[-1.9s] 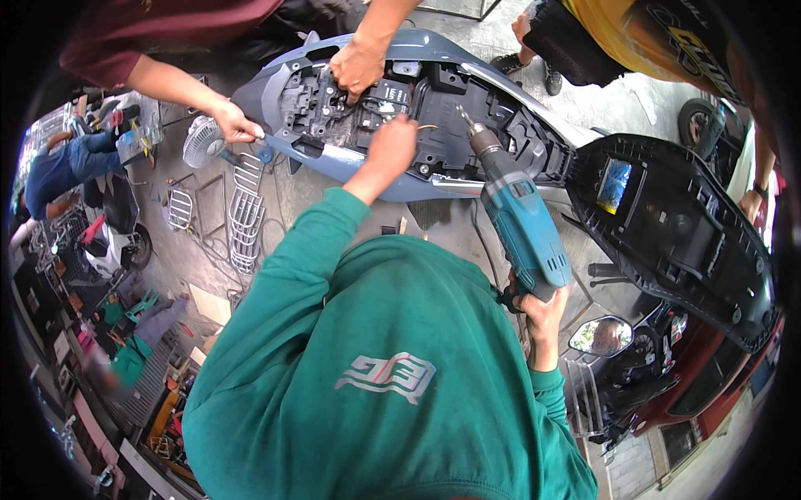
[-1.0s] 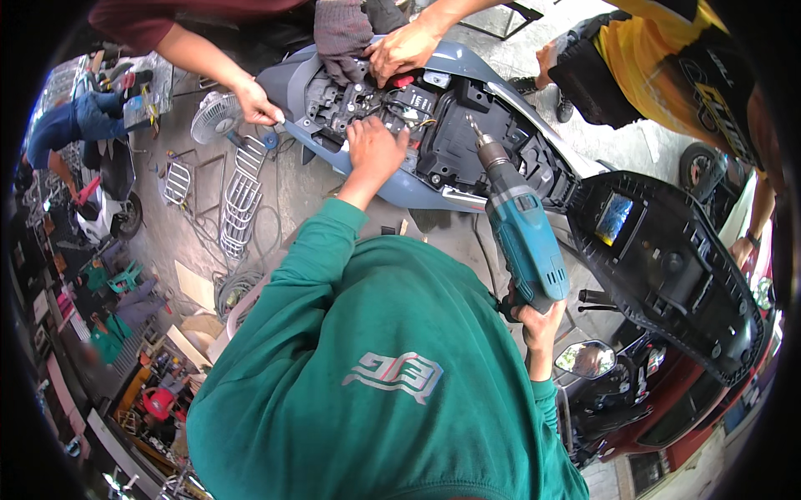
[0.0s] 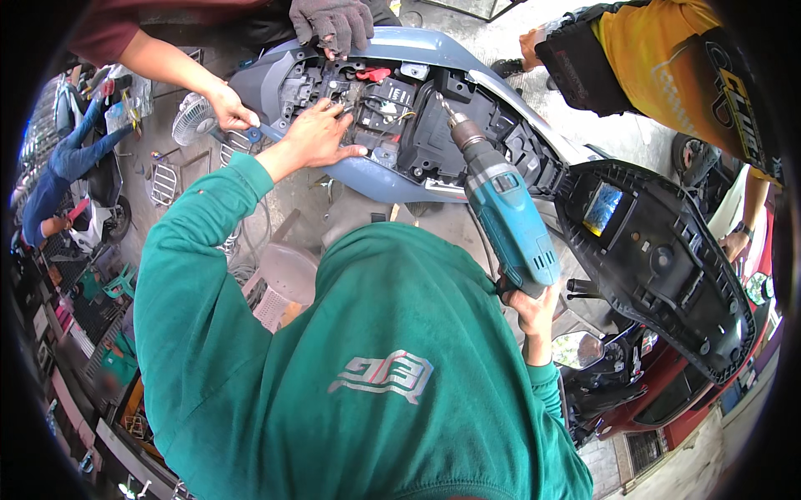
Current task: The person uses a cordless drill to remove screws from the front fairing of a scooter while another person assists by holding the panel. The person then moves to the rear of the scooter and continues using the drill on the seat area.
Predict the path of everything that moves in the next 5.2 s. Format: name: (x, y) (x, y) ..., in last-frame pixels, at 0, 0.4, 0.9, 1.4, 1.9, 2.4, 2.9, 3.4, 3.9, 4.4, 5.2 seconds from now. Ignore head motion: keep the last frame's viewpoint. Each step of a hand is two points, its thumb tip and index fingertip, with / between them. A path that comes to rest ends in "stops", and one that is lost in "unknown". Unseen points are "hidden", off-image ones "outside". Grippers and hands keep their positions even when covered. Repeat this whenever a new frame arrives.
teal electric drill: (506, 212) (507, 201) (418, 194) (394, 192) (371, 155) (373, 171) stops
left hand: (365, 151)/(341, 117) (342, 151)/(333, 118) (453, 252)/(438, 172) (445, 252)/(416, 187) (443, 177)/(427, 165) (434, 203)/(426, 190) (428, 202)/(423, 183) (433, 207)/(426, 191) (439, 205)/(430, 187) stops
right hand: (506, 295)/(529, 232) (512, 284)/(532, 219) (475, 264)/(463, 181) (440, 251)/(436, 176) (432, 223)/(432, 157) (430, 235)/(434, 167) (429, 244)/(435, 163) (443, 238)/(432, 163) (435, 237)/(429, 157) (437, 235)/(428, 155) (444, 232)/(427, 154)

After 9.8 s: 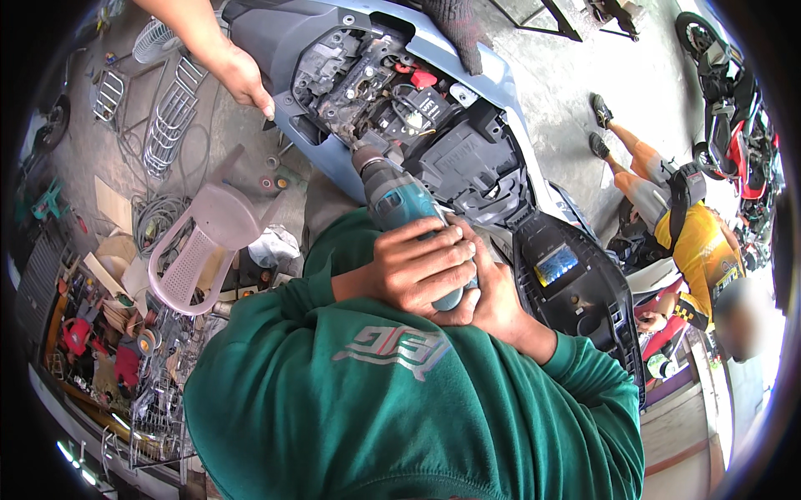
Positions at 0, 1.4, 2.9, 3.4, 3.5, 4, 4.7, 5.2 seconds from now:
teal electric drill: (400, 205) (399, 205) (385, 194) (392, 202) (391, 203) (397, 210) (506, 274) (331, 309)
left hand: (468, 287)/(467, 265) (468, 290)/(464, 264) (440, 270)/(442, 252) (450, 282)/(451, 265) (453, 285)/(453, 269) (463, 291)/(463, 277) (456, 357)/(460, 312) (239, 239)/(295, 240)
right hand: (451, 290)/(459, 213) (449, 291)/(456, 214) (432, 282)/(436, 201) (439, 289)/(451, 210) (441, 289)/(452, 211) (452, 291)/(457, 223) (484, 362)/(511, 290) (369, 362)/(377, 308)

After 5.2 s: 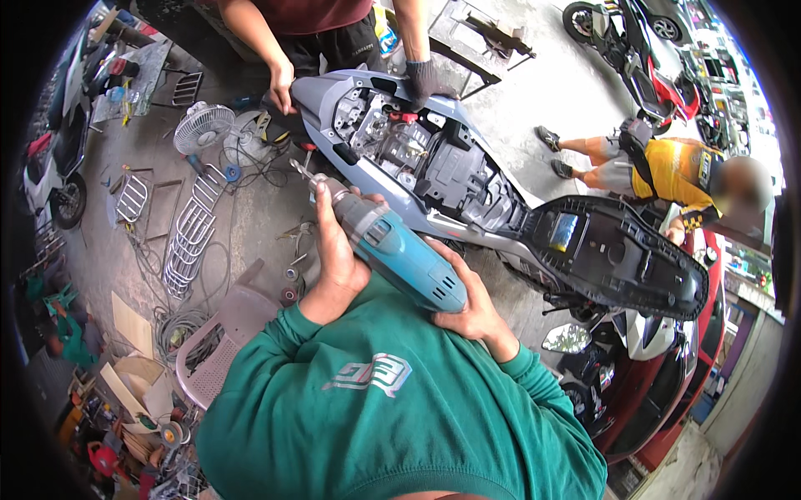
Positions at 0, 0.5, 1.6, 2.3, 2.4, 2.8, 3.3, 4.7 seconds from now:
teal electric drill: (392, 247) (416, 378) (493, 228) (480, 179) (479, 177) (474, 182) (481, 192) hidden
left hand: (315, 185)/(356, 192) (253, 336)/(303, 233) (463, 176)/(445, 175) (432, 134)/(394, 144) (432, 135)/(389, 144) (439, 139)/(391, 144) (431, 132)/(390, 136) (566, 324)/(564, 315)
right hand: (439, 319)/(430, 242) (424, 359)/(437, 301) (481, 276)/(495, 249) (497, 341)/(494, 337) (496, 338)/(492, 334) (501, 344)/(499, 337) (499, 357)/(495, 354) (548, 361)/(545, 359)

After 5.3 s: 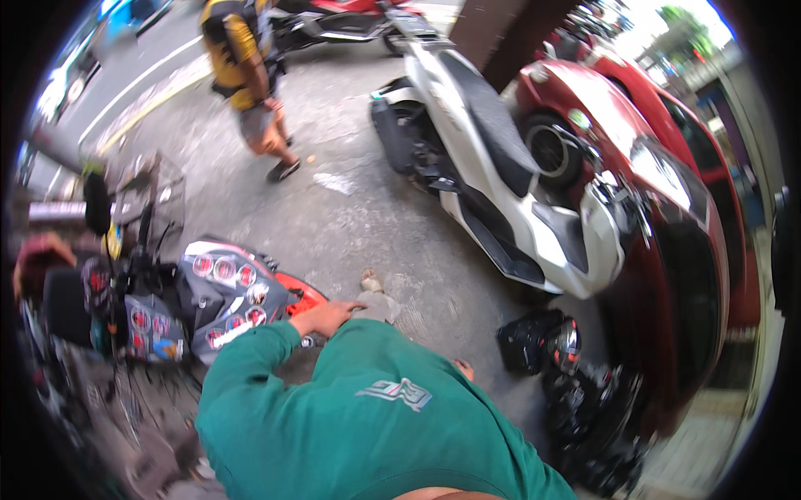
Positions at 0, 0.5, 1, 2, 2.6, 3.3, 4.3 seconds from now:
small dark vape device: hidden (269, 266) (171, 58) (53, 164) (144, 230) hidden hidden
left hand: (350, 334)/(352, 324) (272, 261)/(265, 261) (191, 41)/(180, 23) (54, 143)/(46, 148) (140, 231)/(145, 242) (163, 241)/(171, 250) (166, 244)/(169, 255)
right hand: (455, 358)/(455, 356) (462, 231)/(460, 231) (294, 130)/(292, 132) (105, 285)/(114, 288) (114, 336)/(122, 338) (112, 322)/(118, 318) (80, 308)/(82, 311)

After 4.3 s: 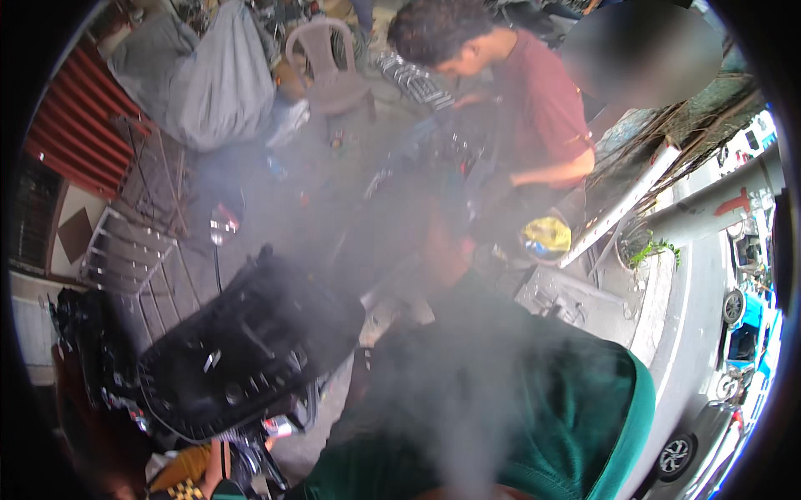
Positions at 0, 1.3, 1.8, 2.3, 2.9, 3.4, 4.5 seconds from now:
teal electric drill: hidden (563, 273) (507, 210) (536, 199) (552, 228) (521, 202) (516, 158)
left hand: (384, 371)/(376, 361) (435, 277)/(412, 264) (359, 202)/(371, 201) (420, 160)/(438, 164) (429, 229)/(418, 231) (457, 174)/(455, 170) (477, 185)/(471, 169)
right hand: (422, 203)/(423, 197) (547, 333)/(549, 295) (538, 283)/(534, 244) (562, 276)/(563, 235) (577, 297)/(581, 263) (545, 257)/(554, 242) (537, 194)/(548, 188)

